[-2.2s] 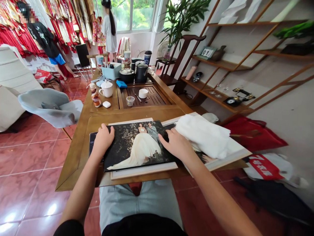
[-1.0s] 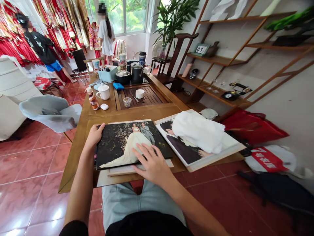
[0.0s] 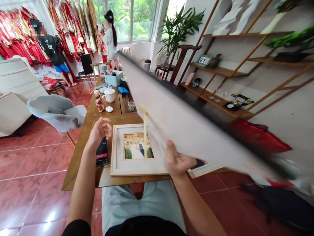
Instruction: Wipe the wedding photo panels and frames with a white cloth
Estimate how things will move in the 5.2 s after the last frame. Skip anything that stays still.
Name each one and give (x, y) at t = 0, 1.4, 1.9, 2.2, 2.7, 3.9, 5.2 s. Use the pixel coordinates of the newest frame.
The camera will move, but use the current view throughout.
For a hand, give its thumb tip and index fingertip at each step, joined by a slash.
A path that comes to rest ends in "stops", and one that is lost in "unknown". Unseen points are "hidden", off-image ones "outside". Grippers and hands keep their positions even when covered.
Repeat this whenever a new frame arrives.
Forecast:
white cloth: (202, 138) (202, 138) (202, 138) (202, 138) (202, 138) (175, 139) (144, 163)
left hand: (103, 115)/(109, 121) (127, 138)/(120, 127) (126, 140)/(124, 132) (127, 139)/(122, 131) (126, 139)/(121, 131) (125, 136)/(123, 132) (128, 135)/(129, 130)

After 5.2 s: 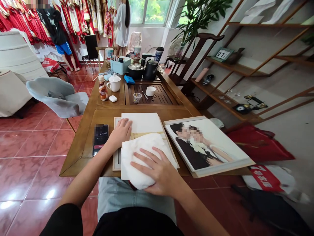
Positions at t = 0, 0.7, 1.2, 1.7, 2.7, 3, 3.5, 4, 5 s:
white cloth: (146, 157) (152, 156) (163, 155) (145, 156) (146, 156) (164, 151) (153, 136) (163, 133) (157, 134)
right hand: (139, 185)/(131, 163) (141, 178)/(135, 158) (154, 173)/(147, 156) (133, 182)/(127, 160) (135, 177)/(130, 158) (159, 165)/(149, 151) (151, 149)/(137, 138) (162, 144)/(147, 134) (158, 147)/(144, 138)

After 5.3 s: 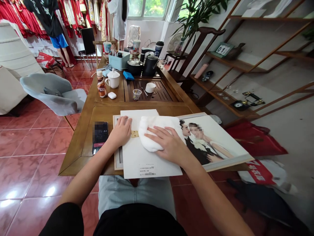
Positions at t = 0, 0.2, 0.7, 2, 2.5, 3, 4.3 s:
white cloth: (159, 132) (155, 133) (156, 133) (154, 123) (158, 123) (149, 138) (150, 153)
right hand: (156, 146)/(144, 136) (153, 146)/(141, 137) (153, 146)/(142, 136) (154, 132)/(141, 124) (154, 134)/(143, 126) (155, 152)/(139, 145) (154, 172)/(139, 160)

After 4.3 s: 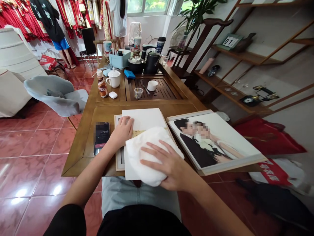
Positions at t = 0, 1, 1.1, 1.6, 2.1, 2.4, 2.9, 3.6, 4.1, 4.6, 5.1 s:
white cloth: (152, 154) (157, 147) (164, 147) (151, 151) (164, 148) (151, 153) (155, 153) (157, 154) (157, 155) (166, 154) (173, 152)
right hand: (156, 173)/(141, 162) (154, 164)/(141, 151) (160, 163)/(147, 150) (147, 169)/(133, 154) (160, 165)/(146, 151) (149, 171)/(134, 157) (153, 172)/(138, 157) (156, 174)/(140, 160) (155, 173)/(141, 159) (161, 172)/(148, 158) (185, 171)/(165, 156)

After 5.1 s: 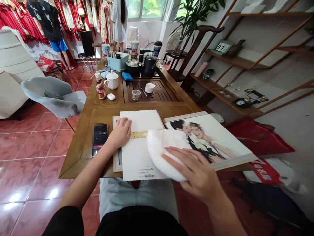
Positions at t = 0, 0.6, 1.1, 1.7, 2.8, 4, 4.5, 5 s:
dark wedding photo panel with white back: (146, 142) (146, 142) (146, 141) (147, 143) (187, 144) (155, 135) (143, 135) (138, 137)
white cloth: (169, 152) (209, 132) (216, 136) stops
left hand: (129, 127)/(132, 122) (129, 127)/(133, 123) (129, 127)/(133, 122) (125, 125)/(127, 118) (133, 114)/(128, 91) (112, 139)/(111, 134) (115, 141)/(115, 137) (111, 143)/(110, 137)
right hand: (181, 170)/(162, 156) (210, 147)/(195, 133) (155, 176)/(151, 160) (154, 169)/(144, 162) (184, 172)/(184, 151) (188, 124)/(186, 128) (171, 127)/(171, 133) unknown

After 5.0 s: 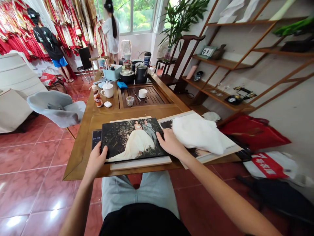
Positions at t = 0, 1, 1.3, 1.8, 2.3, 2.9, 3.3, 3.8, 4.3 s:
left hand: (108, 145)/(108, 141) (106, 146)/(106, 146) (106, 146)/(106, 145) (109, 146)/(105, 140) (110, 146)/(105, 141) (160, 162)/(162, 159) (192, 171)/(183, 153) (191, 157)/(173, 146) (199, 154)/(181, 146)

